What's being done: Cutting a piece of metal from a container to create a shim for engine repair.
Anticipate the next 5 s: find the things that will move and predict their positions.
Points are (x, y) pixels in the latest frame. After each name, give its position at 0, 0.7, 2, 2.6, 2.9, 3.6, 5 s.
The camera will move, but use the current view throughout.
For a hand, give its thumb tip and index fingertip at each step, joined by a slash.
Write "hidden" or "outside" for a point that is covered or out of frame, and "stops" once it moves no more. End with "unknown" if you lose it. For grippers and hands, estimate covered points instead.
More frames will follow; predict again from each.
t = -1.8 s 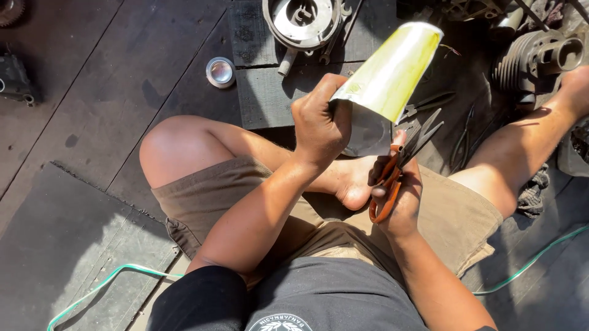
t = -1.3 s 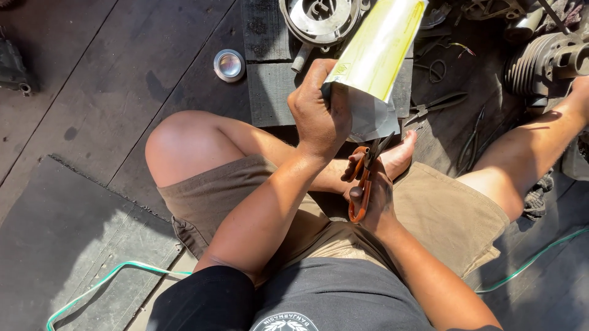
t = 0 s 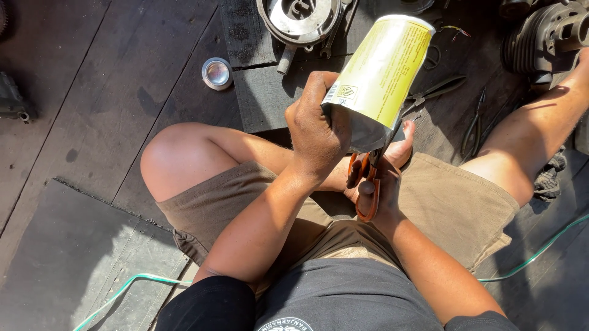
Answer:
orange-handled scissors: (372, 170) (374, 172) (378, 175) (382, 177) (383, 177) (384, 187) (385, 195)
yellow-labelled metal can sheet: (380, 75) (386, 78) (393, 84) (392, 90) (392, 95) (397, 114) (394, 137)
left hand: (333, 96)/(346, 83) (341, 93)/(352, 85) (350, 91)/(356, 87) (348, 97)/(349, 92) (349, 99)/(351, 92) (359, 102)/(361, 100) (364, 114)/(364, 119)
right hand: (372, 184)/(398, 128) (361, 192)/(360, 176) (376, 190)/(366, 175) (369, 192)/(367, 173) (370, 193)/(369, 177) (376, 213)/(370, 195) (374, 221)/(375, 207)

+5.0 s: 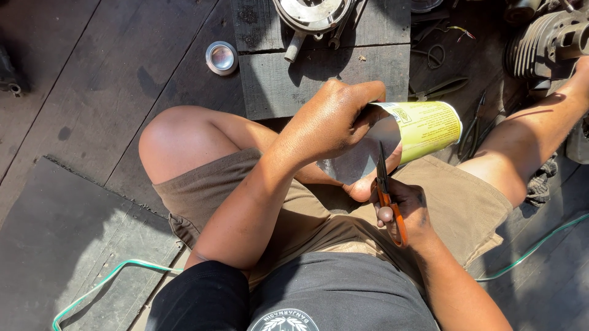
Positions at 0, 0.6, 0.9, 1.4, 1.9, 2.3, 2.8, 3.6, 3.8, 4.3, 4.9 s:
orange-handled scissors: (386, 191) (382, 198) (380, 204) (378, 211) (377, 216) (376, 220) (375, 223) (376, 225) (378, 219) (407, 197) (402, 210)
yellow-labelled metal can sheet: (405, 133) (392, 135) (389, 138) (392, 153) (394, 163) (395, 175) (395, 182) (392, 193) (390, 195) (433, 188) (437, 203)
left hand: (376, 108)/(377, 113) (389, 92)/(375, 121) (396, 101)/(382, 126) (404, 123)/(391, 142) (402, 133)/(377, 152) (404, 149)/(376, 162) (406, 160)/(374, 167) (406, 172)/(375, 182) (418, 161)/(377, 172) (376, 183)/(397, 132) (398, 182)/(416, 149)
right hand: (375, 217)/(374, 203) (380, 223)/(371, 210) (379, 231)/(368, 212) (378, 238)/(368, 218) (369, 240)/(373, 228) (368, 244)/(375, 234) (371, 247)/(371, 233) (375, 246)/(374, 225) (374, 250)/(367, 224) (386, 228)/(390, 220) (383, 202)/(382, 194)

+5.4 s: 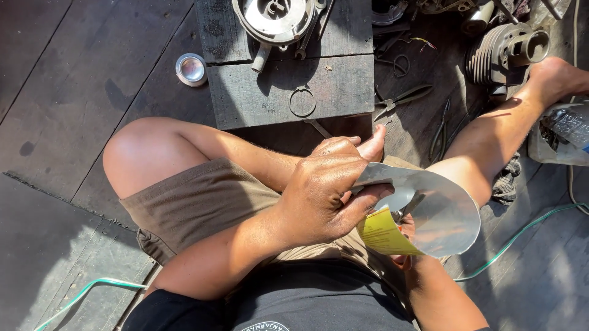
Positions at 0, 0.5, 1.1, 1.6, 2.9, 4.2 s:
orange-handled scissors: (401, 217) (380, 235) (508, 207) (491, 176) (387, 220) (388, 232)
yellow-labelled metal can sheet: (419, 211) (412, 183) (375, 188) (399, 178) (369, 213) (362, 232)
left hand: (369, 201)/(383, 182) (366, 175)/(386, 135) (349, 197)/(350, 164) (384, 191)/(331, 82) (371, 179)/(351, 197) (365, 202)/(402, 154)
right hand: (377, 233)/(372, 214) (385, 248)/(374, 219) (445, 216)/(474, 184) (433, 167)/(458, 159) (384, 261)/(357, 222) (377, 269)/(354, 223)

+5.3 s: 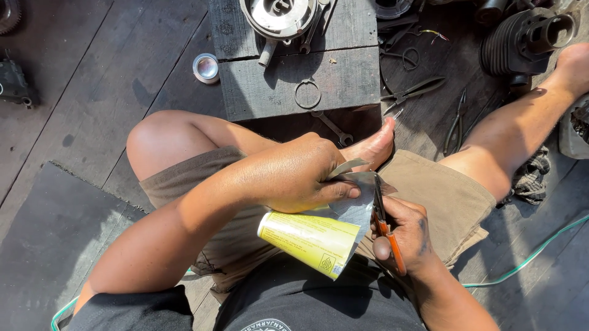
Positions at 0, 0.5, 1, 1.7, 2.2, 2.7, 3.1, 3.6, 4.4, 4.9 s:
orange-handled scissors: (383, 223) (383, 228) (387, 230) (388, 230) (405, 210) (485, 172) (454, 154) (449, 154) (367, 200) (377, 204)
yellow-labelled metal can sheet: (327, 228) (322, 229) (317, 230) (315, 232) (359, 186) (367, 199) (391, 136) (378, 151) (377, 114) (378, 121)
left hand: (347, 197)/(333, 197) (350, 201)/(330, 196) (345, 209)/(328, 203) (344, 212)/(328, 203) (356, 157)/(354, 165) (356, 183)/(365, 170) (299, 139)/(308, 55) (381, 209)/(356, 132) (338, 133)/(331, 127) (339, 135)/(347, 144)
right hand: (379, 252)/(360, 214) (378, 253)/(367, 230) (377, 260)/(379, 232) (377, 260)/(382, 233) (401, 234)/(383, 205) (428, 182)/(455, 158) (410, 158)/(425, 145) (394, 162)/(422, 149) (367, 231)/(351, 210) (387, 238)/(351, 200)

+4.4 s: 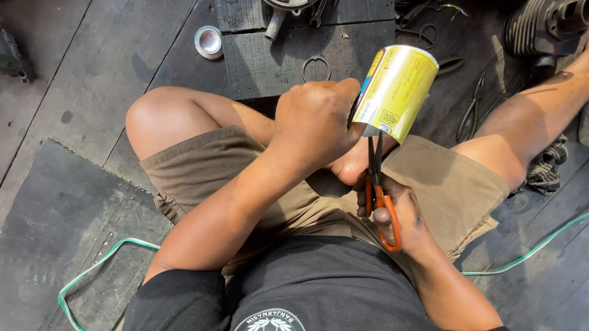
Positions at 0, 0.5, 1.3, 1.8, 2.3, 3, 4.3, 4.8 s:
orange-handled scissors: (375, 186) (387, 191) (388, 228) (385, 221) (387, 221) (391, 228) (391, 218) (392, 210)
yellow-labelled metal can sheet: (394, 94) (397, 102) (405, 145) (408, 145) (411, 145) (401, 149) (382, 157) (373, 160)
left hand: (349, 114)/(343, 107) (353, 115)/(362, 126) (367, 151)/(364, 149) (372, 153)/(368, 151) (384, 154)/(378, 150) (381, 153)/(369, 151) (379, 158)/(358, 163) (382, 167)/(360, 173)
right hand: (375, 218)/(357, 195) (398, 227)/(359, 185) (401, 266)/(361, 198) (417, 265)/(358, 196) (392, 248)/(363, 214) (399, 256)/(366, 208) (393, 245)/(366, 201) (394, 241)/(362, 197)

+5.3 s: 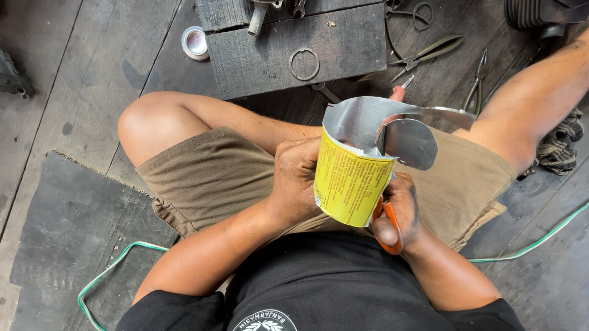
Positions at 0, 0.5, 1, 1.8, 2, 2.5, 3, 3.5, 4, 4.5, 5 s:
orange-handled scissors: (388, 213) (381, 210) (390, 172) (459, 97) (464, 97) (473, 99) (417, 123) (415, 154) (390, 190) (389, 186) (385, 186)
yellow-labelled metal can sheet: (359, 164) (357, 158) (318, 125) (321, 88) (390, 74) (417, 66) stops
small rounded metal shim: (410, 143) (404, 127) (362, 105) (353, 105) (353, 105) (339, 105) (367, 142) (366, 147) (379, 169) (385, 171) (377, 169)
left hand: (364, 170)/(343, 176) (364, 167)/(341, 172) (335, 140)/(318, 142) (299, 115)/(303, 101) (340, 122)/(358, 76) (327, 105)/(336, 92) (348, 148)/(378, 97) (364, 135)/(364, 137) (371, 157)/(373, 162) (377, 157)/(379, 162) (372, 152)/(372, 159)
right hand: (384, 236)/(357, 187) (376, 229)/(357, 185) (393, 209)/(364, 164) (418, 103)/(431, 99) (430, 97)/(440, 96) (444, 95)/(452, 96) (380, 131)/(401, 114) (388, 190)/(393, 140) (382, 231)/(369, 185) (379, 225)/(367, 185) (370, 224)/(364, 189)

